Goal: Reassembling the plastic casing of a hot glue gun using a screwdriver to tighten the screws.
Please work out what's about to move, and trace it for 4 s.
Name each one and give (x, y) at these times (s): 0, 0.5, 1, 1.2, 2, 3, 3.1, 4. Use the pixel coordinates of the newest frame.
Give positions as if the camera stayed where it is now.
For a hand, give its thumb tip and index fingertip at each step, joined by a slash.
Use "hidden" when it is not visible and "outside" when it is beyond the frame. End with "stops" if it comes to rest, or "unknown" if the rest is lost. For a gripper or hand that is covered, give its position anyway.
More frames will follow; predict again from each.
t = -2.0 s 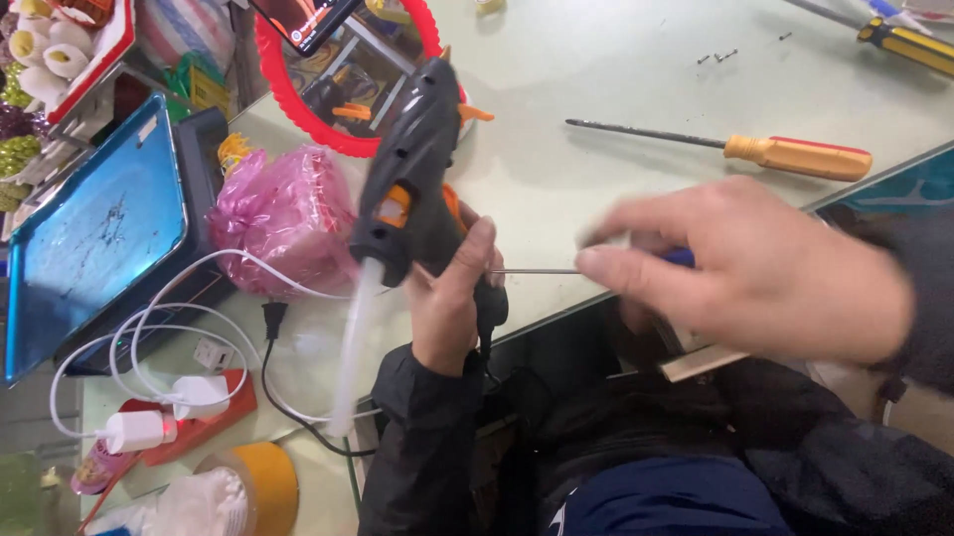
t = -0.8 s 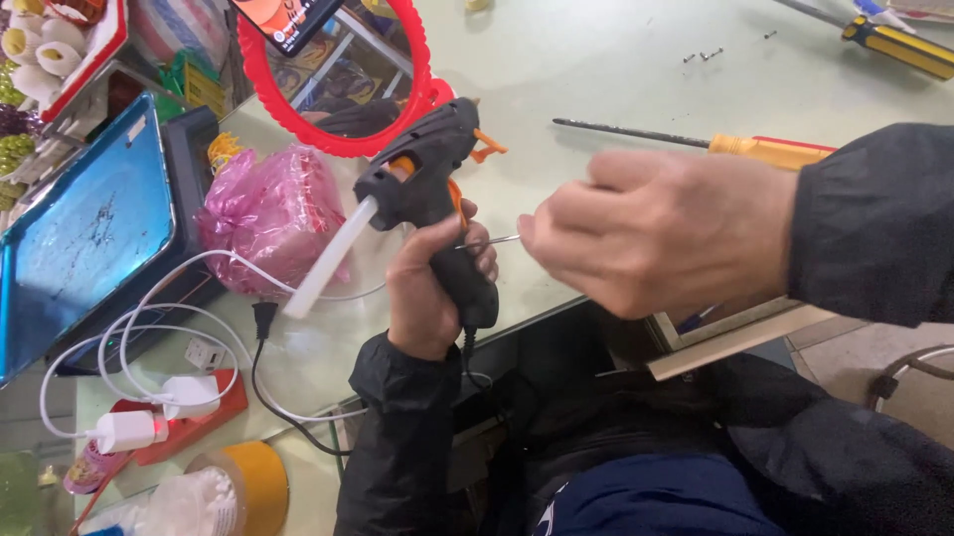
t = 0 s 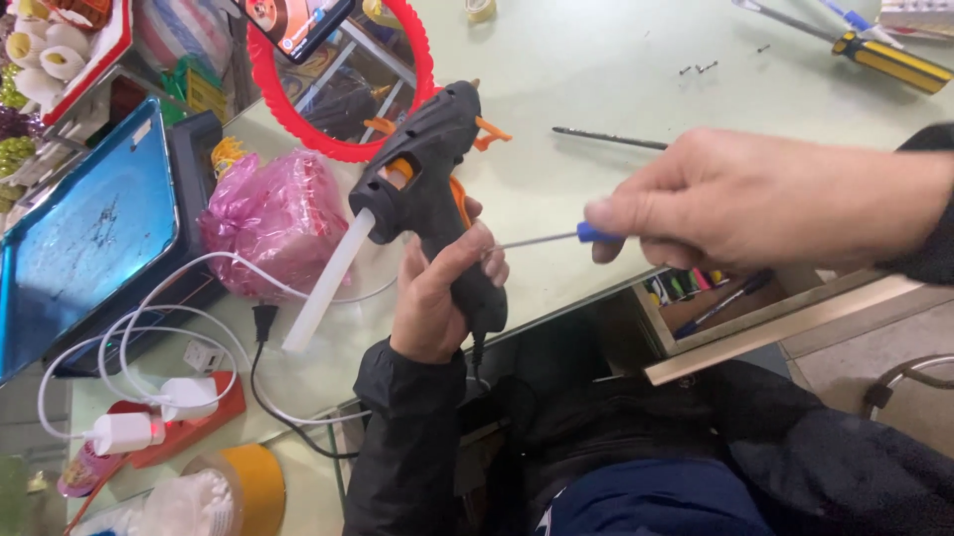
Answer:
black hot glue gun: (428, 182) (435, 186) (417, 182) (404, 177) (415, 188) (410, 177) (401, 169) (452, 119)
blue-handled screwdriver: (593, 232) (574, 242) (564, 208) (566, 203) (560, 213) (586, 203) (584, 202) (605, 140)
orange plastic glue gun stand: (490, 132) (491, 146) (478, 134) (461, 125) (456, 143) (459, 112) (442, 105) hidden
left hand: (481, 228)/(477, 206) (461, 209)/(474, 215) (464, 208)/(465, 202) (457, 206)/(458, 195) (436, 201)/(453, 208) (465, 207)/(456, 189) (453, 201)/(451, 188) (474, 128)/(477, 166)
right hand: (584, 213)/(609, 277) (572, 216)/(586, 237) (567, 201)/(511, 184) (559, 216)/(581, 171) (554, 187)/(569, 224) (569, 216)/(590, 218) (571, 218)/(587, 212) (635, 97)/(630, 138)

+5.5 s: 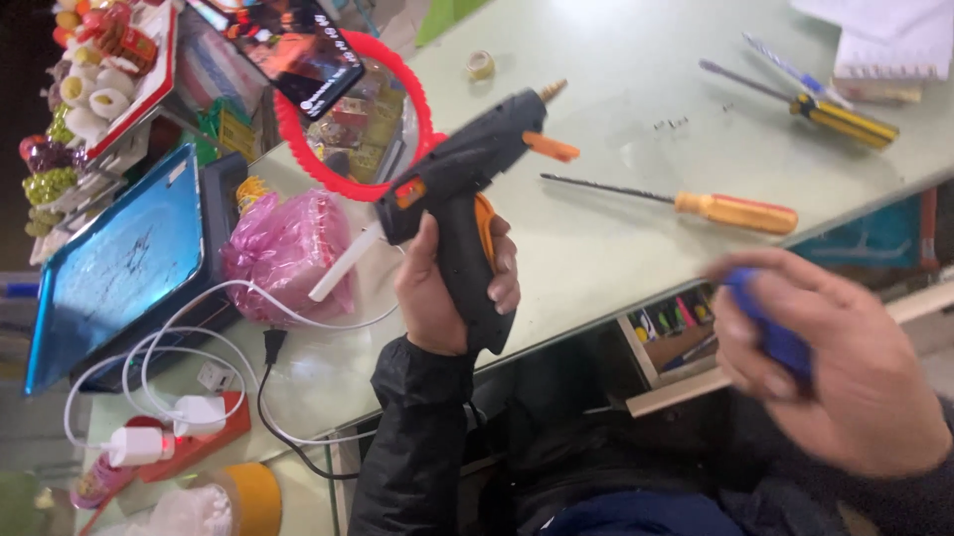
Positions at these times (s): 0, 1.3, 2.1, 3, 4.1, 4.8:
black hot glue gun: (458, 186) (444, 263) (456, 284) (467, 271) (473, 268) (421, 253)
blue-handled screwdriver: (753, 305) (755, 152) (745, 145) stops
orange plastic glue gun stand: (550, 146) (539, 221) (565, 253) (571, 235) (576, 235) (641, 136)
left hand: (429, 218)/(506, 227) (422, 286)/(496, 304) (436, 308)/(509, 323) (451, 291)/(524, 317) (458, 294)/(528, 320) (388, 278)/(468, 291)
right hand: (750, 284)/(703, 275) (765, 147)/(743, 155) (688, 176)/(674, 163) (590, 248)/(574, 240) (584, 253)/(574, 222) (633, 156)/(646, 145)

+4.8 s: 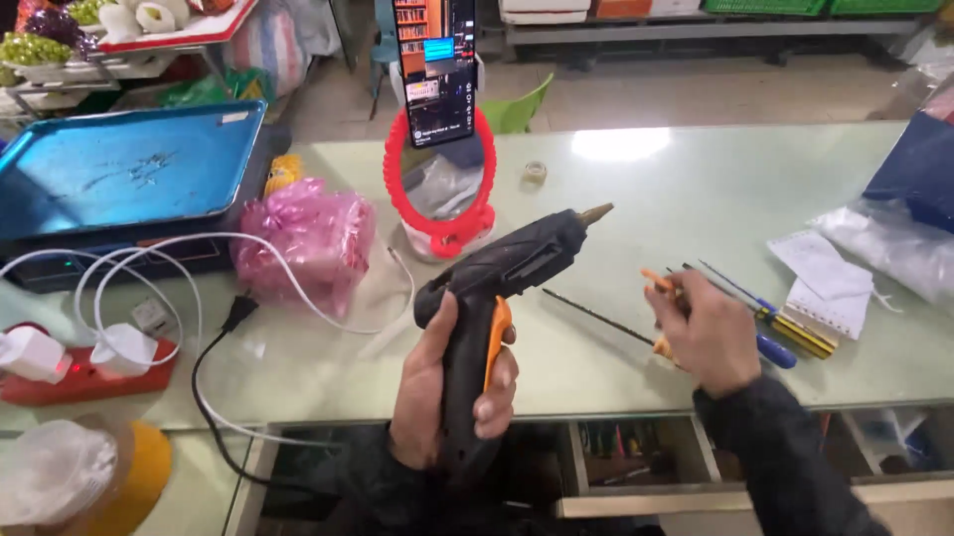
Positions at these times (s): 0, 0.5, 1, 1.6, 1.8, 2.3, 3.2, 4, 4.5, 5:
black hot glue gun: (486, 290) (490, 316) (509, 343) (513, 355) (512, 353) (511, 368) (495, 368) (454, 355) stops
left hand: (445, 298)/(511, 338) (455, 330)/(509, 381) (469, 369)/(520, 409) (498, 383)/(531, 392) (500, 372)/(531, 394) (506, 392)/(526, 407) (488, 395)/(517, 394) (395, 362)/(486, 372) (365, 367)/(479, 364) (386, 365)/(480, 367)
right hand: (649, 293)/(659, 289) (623, 319)/(613, 291) (600, 361)/(595, 332) (601, 365)/(593, 342) (598, 359)/(589, 333) (590, 362)/(574, 343) (578, 353)/(545, 349) (661, 358)/(671, 331) (664, 347)/(672, 328) (660, 347)/(669, 326)

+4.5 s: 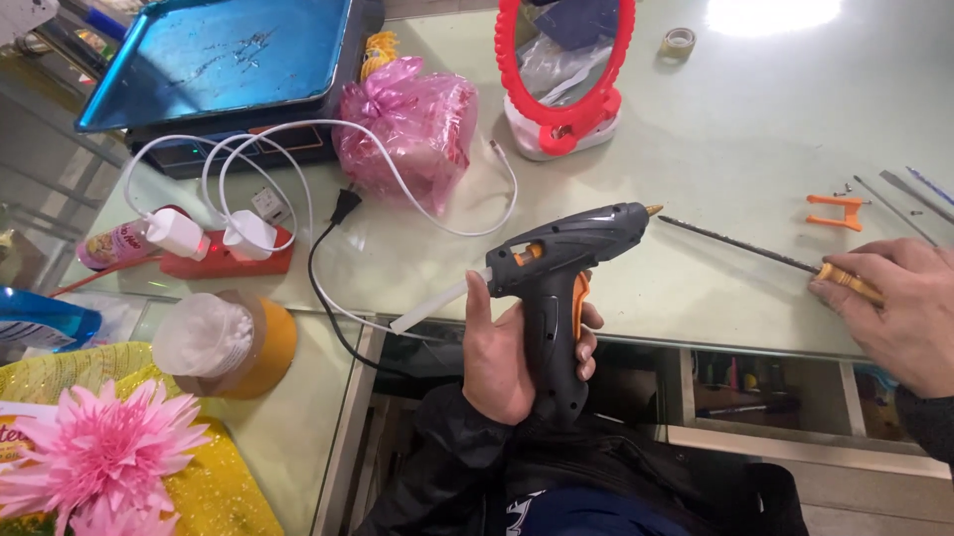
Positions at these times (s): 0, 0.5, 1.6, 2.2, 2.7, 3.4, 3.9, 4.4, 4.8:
black hot glue gun: (556, 268) (562, 265) (570, 275) (558, 285) (570, 290) (588, 297) (593, 305) (613, 254) (603, 224)
blue-handled screwdriver: (917, 228) (917, 228) (917, 228) outside (676, 455) (664, 453) (665, 454) (718, 407) (726, 356)
yellow and black screwdriver: (936, 208) (936, 208) outside outside stops
left hand: (466, 274)/(591, 282) (489, 273)/(593, 285) (497, 284)/(593, 303) (487, 290)/(598, 310) (494, 308)/(596, 337) (508, 315)/(611, 322) (560, 337)/(607, 333) (611, 299)/(619, 284) (605, 247)/(602, 278)
right hand: (819, 281)/(834, 260) (812, 281)/(831, 256) outside (944, 276)/(917, 299) (691, 494)/(661, 438) (666, 474)/(656, 437) (671, 477)/(643, 432) (701, 398)/(723, 403) (703, 338)/(757, 373)

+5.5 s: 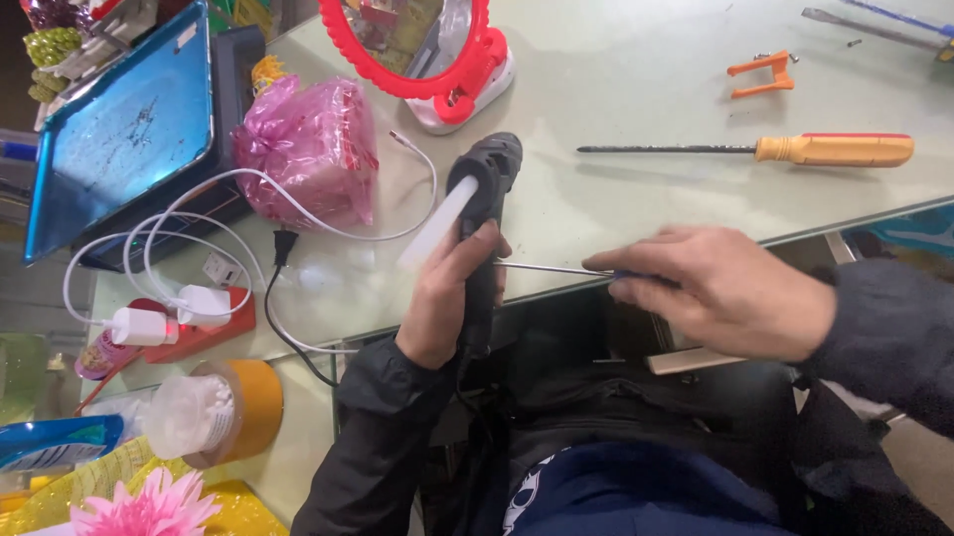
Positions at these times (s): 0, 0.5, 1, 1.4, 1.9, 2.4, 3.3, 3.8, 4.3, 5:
black hot glue gun: (481, 201) (465, 192) (462, 174) (485, 173) (507, 198) (472, 195) (464, 181) (454, 176) (473, 191) (479, 185)
blue-handled screwdriver: (614, 272) (596, 271) (602, 228) (636, 230) (668, 230) (655, 225) (648, 222) (653, 219) (662, 222) (664, 259)
left hand: (490, 225)/(501, 252) (482, 240)/(495, 226) (484, 203)/(488, 201) (501, 218)/(516, 193) (558, 247)/(524, 213) (520, 249)/(502, 207) (518, 231)/(492, 183) (513, 230)/(489, 181) (528, 242)/(509, 201) (533, 236)/(514, 198)
right hand: (618, 294)/(588, 264) (632, 266)/(571, 250) (632, 212)/(576, 218) (664, 231)/(605, 217) (670, 218)/(638, 223) (701, 216)/(657, 188) (669, 240)/(665, 215) (654, 264)/(659, 150) (687, 230)/(698, 215) (665, 275)/(655, 264)

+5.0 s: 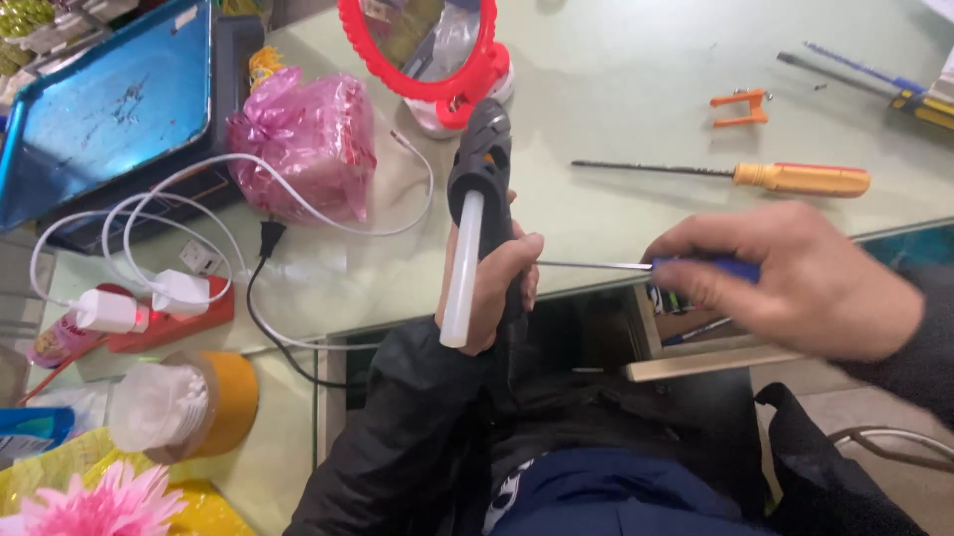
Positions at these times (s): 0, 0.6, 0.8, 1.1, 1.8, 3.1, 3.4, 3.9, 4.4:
black hot glue gun: (486, 186) (473, 158) (484, 156) (492, 158) (494, 156) (487, 160) (483, 146) (508, 151) (519, 162)
blue-handled screwdriver: (656, 266) (639, 228) (645, 239) (650, 229) (658, 209) (630, 226) (726, 221) (669, 328) (826, 188)
left hand: (536, 237)/(516, 201) (523, 207)/(499, 171) (534, 212)/(507, 166) (535, 210)/(506, 164) (537, 202)/(507, 168) (503, 161)/(512, 184) (466, 169)/(515, 182) (465, 171)/(542, 193) (466, 178)/(549, 206)
right hand: (659, 280)/(648, 271) (645, 253)/(621, 206) (660, 238)/(644, 259) (655, 212)/(671, 233) (666, 227)/(681, 208) (659, 220)/(662, 230) (739, 248)/(725, 212) (691, 354)/(676, 316) (813, 188)/(816, 173)

